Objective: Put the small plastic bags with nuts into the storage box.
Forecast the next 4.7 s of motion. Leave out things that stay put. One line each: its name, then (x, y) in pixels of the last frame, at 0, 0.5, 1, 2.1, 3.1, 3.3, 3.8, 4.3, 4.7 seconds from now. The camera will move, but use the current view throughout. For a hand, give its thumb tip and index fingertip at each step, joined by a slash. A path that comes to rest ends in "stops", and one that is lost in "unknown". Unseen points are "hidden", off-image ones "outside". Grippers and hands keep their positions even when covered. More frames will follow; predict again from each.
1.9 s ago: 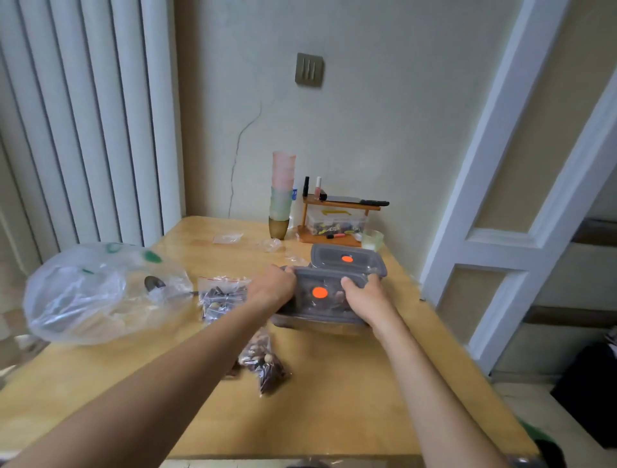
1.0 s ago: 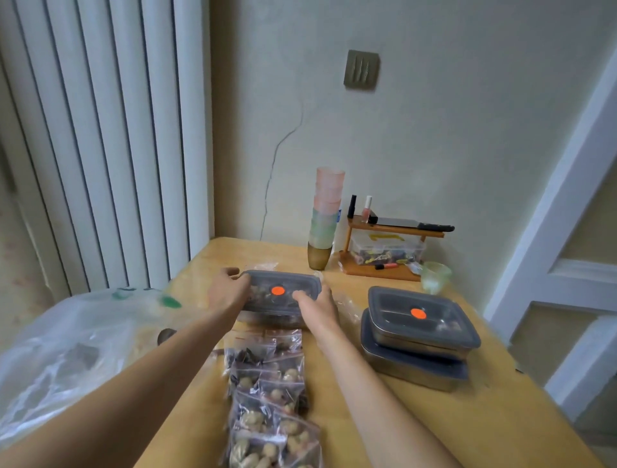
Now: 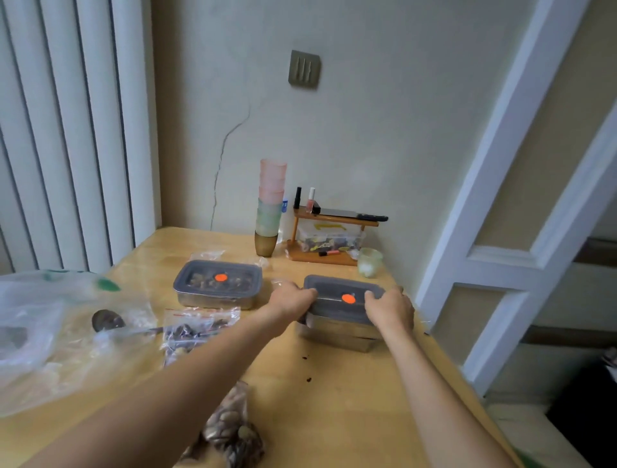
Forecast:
steel storage box: (345, 310) (344, 403) (338, 428) stops
grey lid with orange valve: (348, 298) (343, 365) (339, 385) (344, 309) (335, 303) stops
small bag of nuts: (239, 434) (239, 434) (239, 434) (239, 434) (239, 434) (242, 413) (295, 374) (346, 424) (329, 427)
small bag of nuts: (196, 446) (196, 446) (196, 446) (196, 446) (196, 446) (196, 446) (196, 446) (308, 413) (298, 413)
left hand: (312, 290)/(306, 296) (300, 334)/(288, 362) (353, 432)/(325, 336) (279, 290)/(277, 282) (259, 375)/(250, 377) (255, 352)/(244, 359) (286, 305)/(278, 318) (323, 375)/(309, 378) (292, 345)/(289, 338)
right hand: (370, 291)/(388, 296) (380, 344)/(387, 353) (370, 352)/(381, 351) (399, 332)/(394, 320) (322, 324)/(312, 324) (259, 361)/(255, 374) (308, 346)/(311, 364) (330, 378)/(357, 401) (330, 361)/(340, 364)

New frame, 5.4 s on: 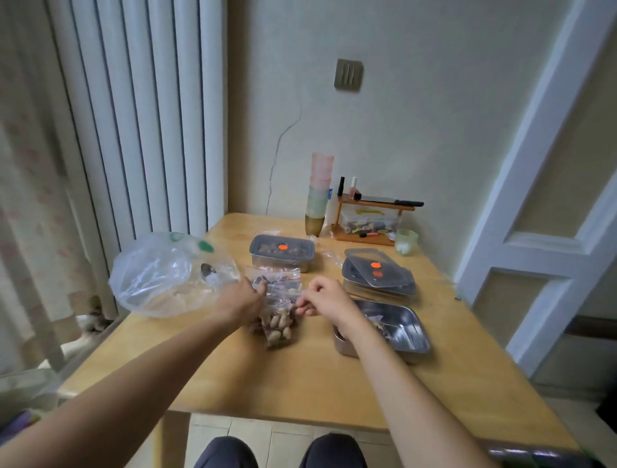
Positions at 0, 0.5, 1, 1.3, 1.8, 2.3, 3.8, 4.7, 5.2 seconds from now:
pair of small nut bags: (274, 324) (274, 323) (380, 331) (385, 331) (380, 324) (380, 324) hidden hidden hidden
pair of small nut bags: (277, 303) (277, 303) (277, 303) (277, 303) (277, 303) (273, 312) (377, 329) (373, 334) (373, 334)
left hand: (261, 280)/(246, 290) (256, 288)/(245, 298) (352, 317)/(358, 307) (367, 325)/(365, 326) (347, 292)/(345, 296) (250, 280)/(241, 296) (354, 308)/(360, 314) (352, 284)/(356, 286) (345, 275)/(345, 279)
right hand: (306, 297)/(311, 298) (276, 318)/(290, 317) (403, 319)/(414, 309) (394, 314)/(401, 311) (393, 306)/(394, 301) (290, 303)/(295, 304) (385, 333)/(395, 330) (401, 288)/(397, 294) (384, 274)/(381, 264)

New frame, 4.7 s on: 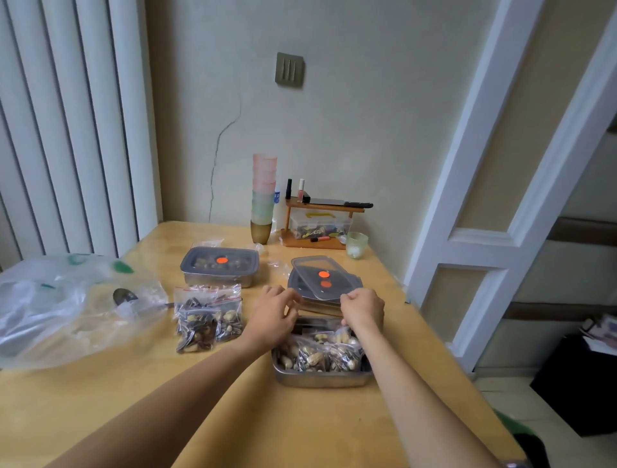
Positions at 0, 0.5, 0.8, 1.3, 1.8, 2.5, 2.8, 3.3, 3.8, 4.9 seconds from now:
steel storage box: (321, 357) (321, 357) (321, 357) (321, 357) (321, 357) (321, 357) (321, 357) (321, 357) (321, 357) (216, 254)
grey lid with orange valve: (324, 275) (325, 271) (315, 285) (321, 328) (322, 345) (323, 342) (325, 340) (326, 342) (326, 344) (218, 246)
left hand: (296, 300)/(301, 301) (289, 290)/(290, 294) (260, 263)/(277, 280) (283, 306)/(273, 328) (286, 312)/(289, 311) (293, 303)/(287, 308) (299, 301)/(295, 303) (313, 309)/(305, 320) (328, 319)/(300, 306) (193, 251)/(187, 260)
right hand: (349, 299)/(344, 307) (331, 285)/(329, 274) (344, 300)/(330, 286) (351, 314)/(345, 311) (357, 321)/(357, 329) (358, 313)/(348, 323) (358, 318)/(346, 321) (338, 315)/(346, 332) (336, 317)/(346, 326) (241, 245)/(256, 243)

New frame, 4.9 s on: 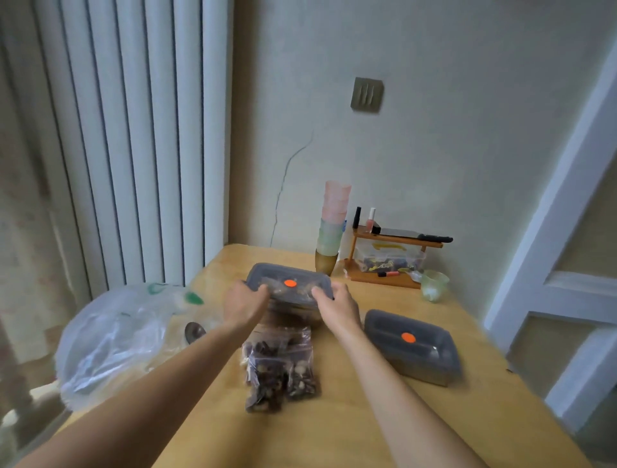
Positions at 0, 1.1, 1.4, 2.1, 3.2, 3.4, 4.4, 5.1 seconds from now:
steel storage box: (410, 352) (408, 351) (414, 355) (427, 365) (417, 389) (394, 408) stops
grey lid with orange valve: (409, 338) (406, 337) (409, 337) (415, 340) (395, 358) (395, 356) (428, 354) (430, 356)
left hand: (265, 288)/(258, 297) (362, 345)/(352, 341) (378, 326)/(367, 333) (372, 319)/(367, 333) (409, 358)/(383, 326) (388, 328)/(368, 305) (293, 329)/(296, 318) (279, 383)/(263, 366)
right hand: (315, 285)/(330, 281) (394, 336)/(404, 327) (443, 343)/(453, 336) (460, 364)/(459, 371) (426, 340)/(438, 340) (428, 336)/(441, 333) (439, 376)/(476, 376) (294, 363)/(303, 364)

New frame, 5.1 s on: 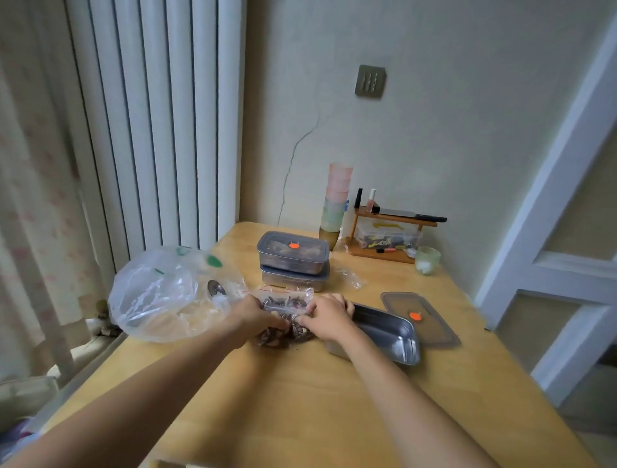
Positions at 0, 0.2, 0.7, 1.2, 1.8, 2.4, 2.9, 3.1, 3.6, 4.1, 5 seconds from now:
small bag of nuts: (272, 328) (275, 329) (311, 300) (361, 323) (366, 323) (372, 334) (366, 331) (363, 330) (356, 327) (356, 327) hidden
small bag of nuts: (300, 324) (301, 323) (357, 329) (391, 348) (390, 338) (385, 336) (388, 337) (384, 336) (386, 337) (387, 338) hidden
small bag of nuts: hidden hidden hidden (263, 307) (263, 307) (263, 307) (263, 307) (263, 307) (263, 307) (271, 308) (364, 332)
small bag of nuts: hidden hidden hidden (310, 306) (310, 306) (310, 306) (310, 306) (310, 306) (310, 306) (295, 304) (376, 338)
left hand: (287, 328)/(274, 314) (289, 325)/(273, 303) (320, 294)/(304, 282) (361, 290)/(346, 293) (348, 281)/(350, 294) (366, 311)/(370, 304) (379, 342)/(381, 317) (368, 334)/(369, 315) (298, 291)/(293, 287) (268, 304)/(261, 300) (357, 336)/(359, 325)
right hand: (299, 313)/(307, 316) (297, 309)/(307, 305) (354, 322)/(365, 320) (371, 307)/(369, 313) (398, 326)/(401, 329) (387, 309)/(394, 319) (401, 316)/(421, 312) (395, 315)/(415, 312) (361, 296)/(362, 300) (290, 308)/(303, 301) (377, 345)/(378, 340)

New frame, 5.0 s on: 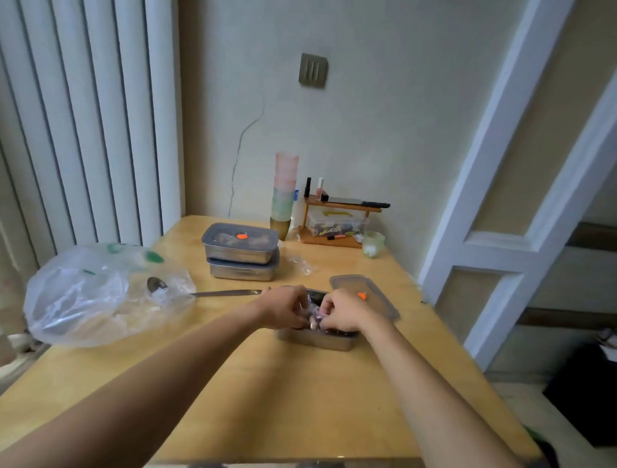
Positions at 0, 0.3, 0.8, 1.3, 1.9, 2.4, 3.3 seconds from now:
grey lid with orange valve: (363, 296) (363, 296) (361, 295) (351, 268) (314, 308) stops
small bag of nuts: (319, 317) (333, 321) (331, 318) (331, 318) hidden hidden hidden
left hand: (304, 319)/(306, 308) (318, 310)/(300, 322) (316, 293)/(314, 286) (291, 259)/(298, 267) (298, 284)/(297, 280) (311, 291)/(302, 283) (315, 288)/(300, 270)
right hand: (323, 325)/(324, 320) (336, 302)/(333, 315) (362, 303)/(399, 309) (395, 272)/(385, 269) (346, 294)/(343, 300) (338, 289)/(343, 293) (337, 288)/(347, 293)

